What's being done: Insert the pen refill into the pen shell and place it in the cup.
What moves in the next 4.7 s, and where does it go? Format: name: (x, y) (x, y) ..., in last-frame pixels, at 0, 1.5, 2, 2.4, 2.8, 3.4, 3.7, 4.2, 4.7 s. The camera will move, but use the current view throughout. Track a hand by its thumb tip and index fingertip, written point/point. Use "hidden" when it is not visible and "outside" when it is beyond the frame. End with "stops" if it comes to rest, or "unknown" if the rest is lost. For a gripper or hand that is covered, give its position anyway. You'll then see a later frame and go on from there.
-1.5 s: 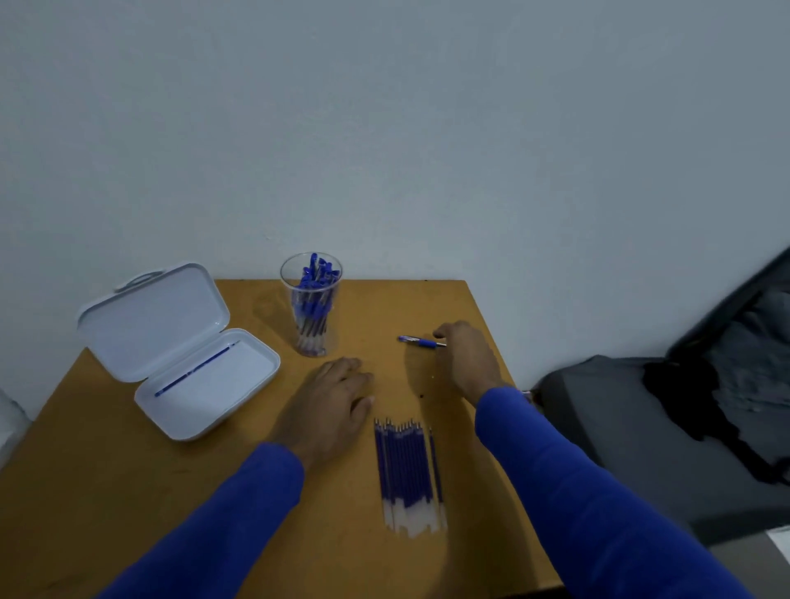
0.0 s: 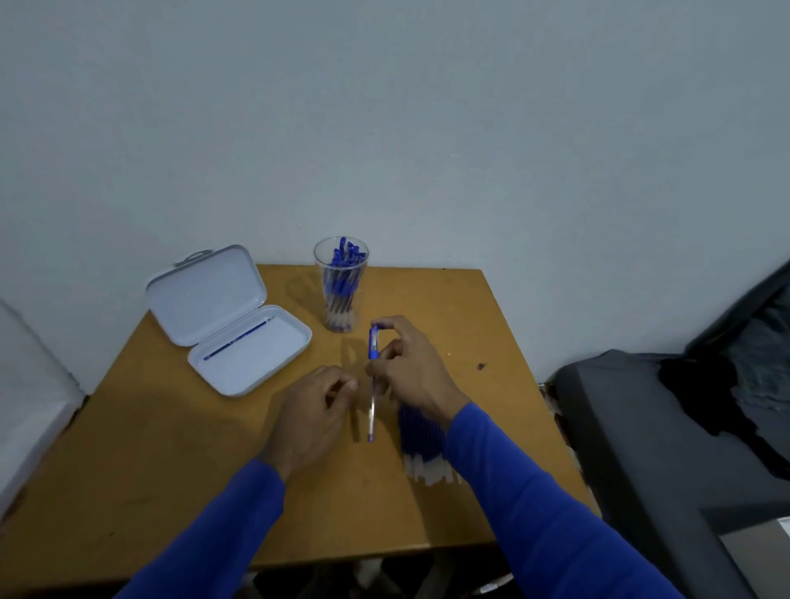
clear pen barrel with blue grip: (373, 389) (285, 435) (286, 437) (287, 433) (280, 435) (280, 439) stops
blue pen cap: (374, 336) (318, 419) (329, 410) (338, 401) (331, 412) (312, 432) stops
left hand: (353, 380)/(360, 391) (304, 425)/(309, 435) (305, 427)/(311, 433) (305, 424)/(310, 427) (299, 433)/(303, 426) stops
right hand: (368, 361)/(372, 324) (323, 412)/(317, 410) (334, 399)/(330, 400) (344, 388)/(337, 395) (329, 406)/(332, 402) (337, 390)/(333, 414) (316, 409)/(325, 427) (312, 413)/(321, 423) (319, 419)/(314, 414)

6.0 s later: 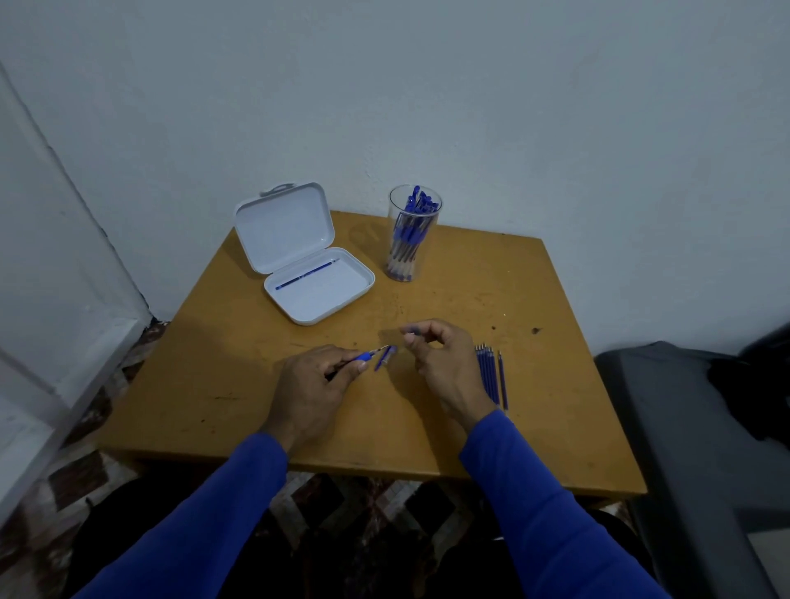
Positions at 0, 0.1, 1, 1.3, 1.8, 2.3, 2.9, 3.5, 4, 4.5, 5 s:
clear pen barrel with blue grip: (343, 366) (343, 366) (343, 367) (343, 364) (344, 365) (344, 365) (344, 365) (344, 365) (345, 364) (319, 341) (226, 318)
small silver pen tip cone: (405, 335) (407, 337) hidden hidden (397, 362) stops
partly used blue pen refill: (379, 351) (379, 351) (380, 353) (386, 346) (432, 330) (448, 355) hidden hidden hidden hidden hidden
left hand: (361, 362)/(369, 352) (361, 362)/(366, 352) (362, 362)/(367, 354) (361, 361)/(366, 356) (363, 361)/(366, 354) (365, 363)/(368, 351) (365, 363)/(368, 352) (365, 364)/(368, 351) (365, 363)/(368, 350) (337, 339)/(338, 329) (243, 310)/(246, 311)
right hand: (409, 332)/(401, 329) (414, 335)/(403, 329) (380, 350)/(373, 358) (409, 330)/(401, 335) (443, 316)/(434, 318) (443, 356)/(450, 350) (457, 357)/(457, 351) (455, 354)/(454, 353) (452, 353)/(454, 352) (392, 321)/(395, 323) (310, 287)/(299, 273)

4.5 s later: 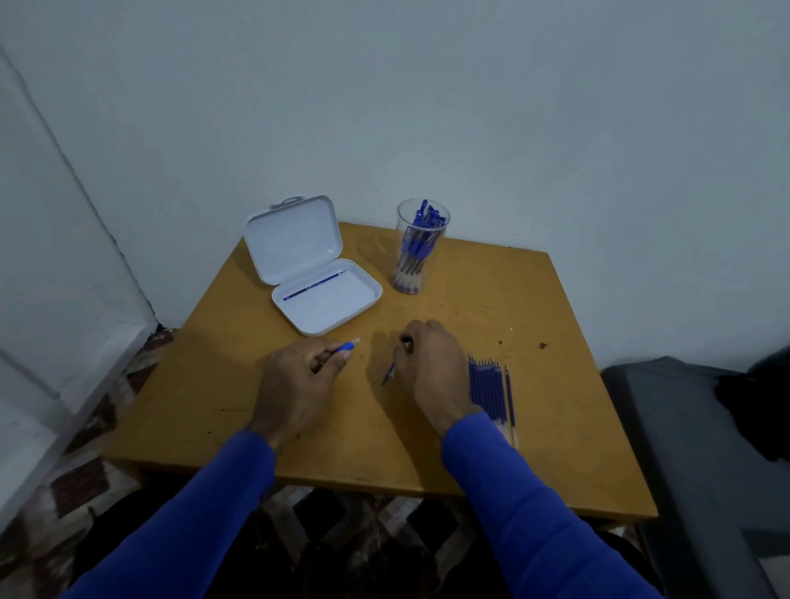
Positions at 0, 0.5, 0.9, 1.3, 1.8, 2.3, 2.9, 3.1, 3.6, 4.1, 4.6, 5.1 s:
clear pen barrel with blue grip: (328, 354) (236, 330) (238, 334) (236, 335) (272, 334) (351, 360) (371, 367) (371, 368) (371, 370) (372, 373) (374, 377) (377, 382)
small silver pen tip cone: (406, 377) (406, 377) (406, 377) (406, 377) (406, 377) (406, 377) (406, 377) (406, 377) (406, 377) (406, 377) (408, 372) (420, 367)
full blue pen refill: (314, 285) (314, 285) (307, 299) (306, 305) (317, 322) (417, 315) (438, 322) (439, 324) (417, 342) (401, 355) (405, 360) (408, 369)
left hand: (346, 353)/(347, 343) (253, 322)/(256, 323) (254, 324)/(257, 320) (253, 324)/(255, 320) (291, 326)/(292, 322) (370, 356)/(373, 348) (389, 362)/(396, 355) (390, 363)/(394, 358) (389, 366)/(395, 358) (389, 370)/(393, 359) (391, 374)/(393, 365) (393, 379)/(396, 369)
right hand: (401, 336)/(404, 337) (319, 299)/(309, 285) (317, 294)/(307, 287) (310, 302)/(304, 288) (330, 306)/(313, 304) (402, 327)/(400, 341) (424, 330)/(418, 339) (424, 332)/(417, 341) (426, 328)/(422, 344) (425, 350)/(418, 355) (410, 368)/(405, 366) (429, 368)/(417, 363)

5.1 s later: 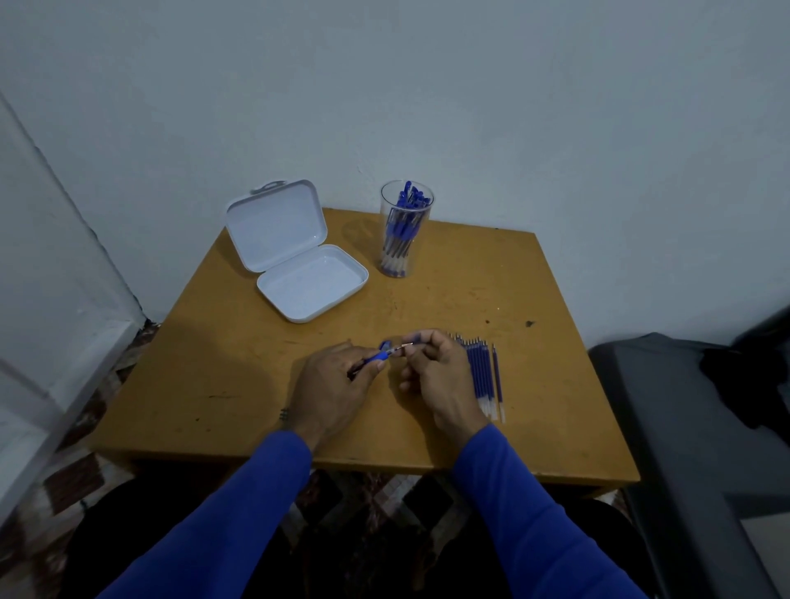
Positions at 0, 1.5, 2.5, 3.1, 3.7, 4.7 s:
blue pen cap: (384, 346) (384, 346) (384, 346) (389, 340) (410, 320) (398, 331)
small silver pen tip cone: (405, 346) (391, 349) (391, 351) (381, 336) stops
left hand: (379, 359)/(382, 349) (380, 359)/(382, 351) (378, 360)/(380, 349) (369, 349)/(370, 340) (373, 353)/(373, 344) (371, 356)/(368, 339)
right hand: (414, 347)/(403, 342) (394, 337)/(395, 348) (395, 341)/(393, 351) (376, 345)/(384, 341) (412, 321)/(418, 314) (390, 335)/(397, 334)

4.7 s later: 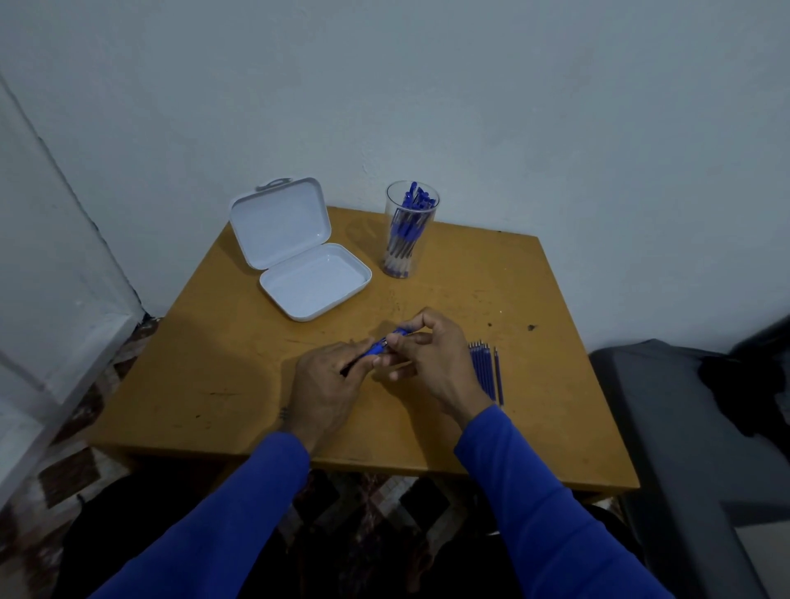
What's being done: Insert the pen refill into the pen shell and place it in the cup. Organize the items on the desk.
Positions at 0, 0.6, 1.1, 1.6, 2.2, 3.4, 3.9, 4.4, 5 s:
clear pen barrel with blue grip: (359, 358) (357, 359) (365, 351) (431, 211) (412, 194) hidden hidden hidden hidden
blue pen cap: (401, 332) (393, 334) (397, 319) (462, 172) (418, 161) hidden hidden hidden hidden
clear cup of blue pens: (407, 230) (407, 230) (407, 230) (407, 230) (407, 230) (407, 228) (429, 223) (456, 209) (459, 201)
left hand: (374, 356)/(371, 339) (371, 357)/(370, 347) (376, 348)/(377, 329) (408, 310)/(400, 288) (417, 314)/(414, 294) (397, 225)/(380, 188) (426, 221)/(422, 192) (454, 205)/(452, 178) (457, 195)/(459, 170)
right hand: (393, 336)/(400, 335) (388, 337)/(396, 336) (389, 327)/(399, 313) (454, 187)/(463, 165) (421, 156)/(417, 151) (409, 232)/(429, 203) (436, 229)/(448, 202) (466, 214)/(478, 190) (468, 204)/(482, 184)

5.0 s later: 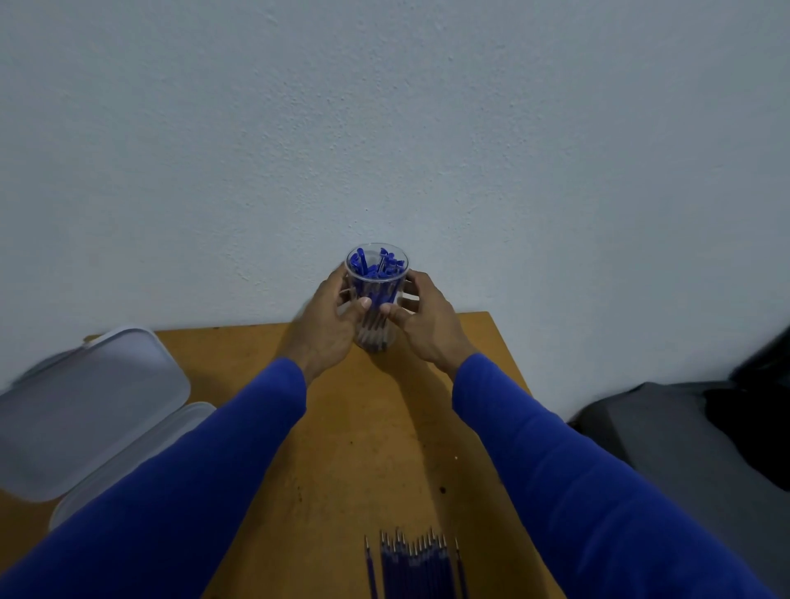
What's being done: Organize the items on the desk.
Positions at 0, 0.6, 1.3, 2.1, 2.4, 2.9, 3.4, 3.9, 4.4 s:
white hinged plastic case: (117, 445) (117, 445) (118, 447) (285, 331) (290, 319) stops
bunch of blue pen refills: (416, 576) (416, 576) (416, 576) (416, 576) (416, 576) (416, 576) (416, 576) outside outside
left hand: (367, 297)/(363, 262) (289, 387)/(281, 342) (109, 579)/(69, 550) (250, 397)/(227, 362) (257, 383)/(231, 350) (250, 402)/(221, 352) (296, 537)/(276, 482) outside outside/(364, 583)
right hand: (386, 305)/(400, 272) (322, 403)/(346, 366) (217, 481)/(202, 472) (344, 376)/(337, 382) (338, 359)/(339, 360) (340, 366)/(342, 361) (398, 458)/(399, 425) (438, 597)/(462, 578) outside/(423, 586)

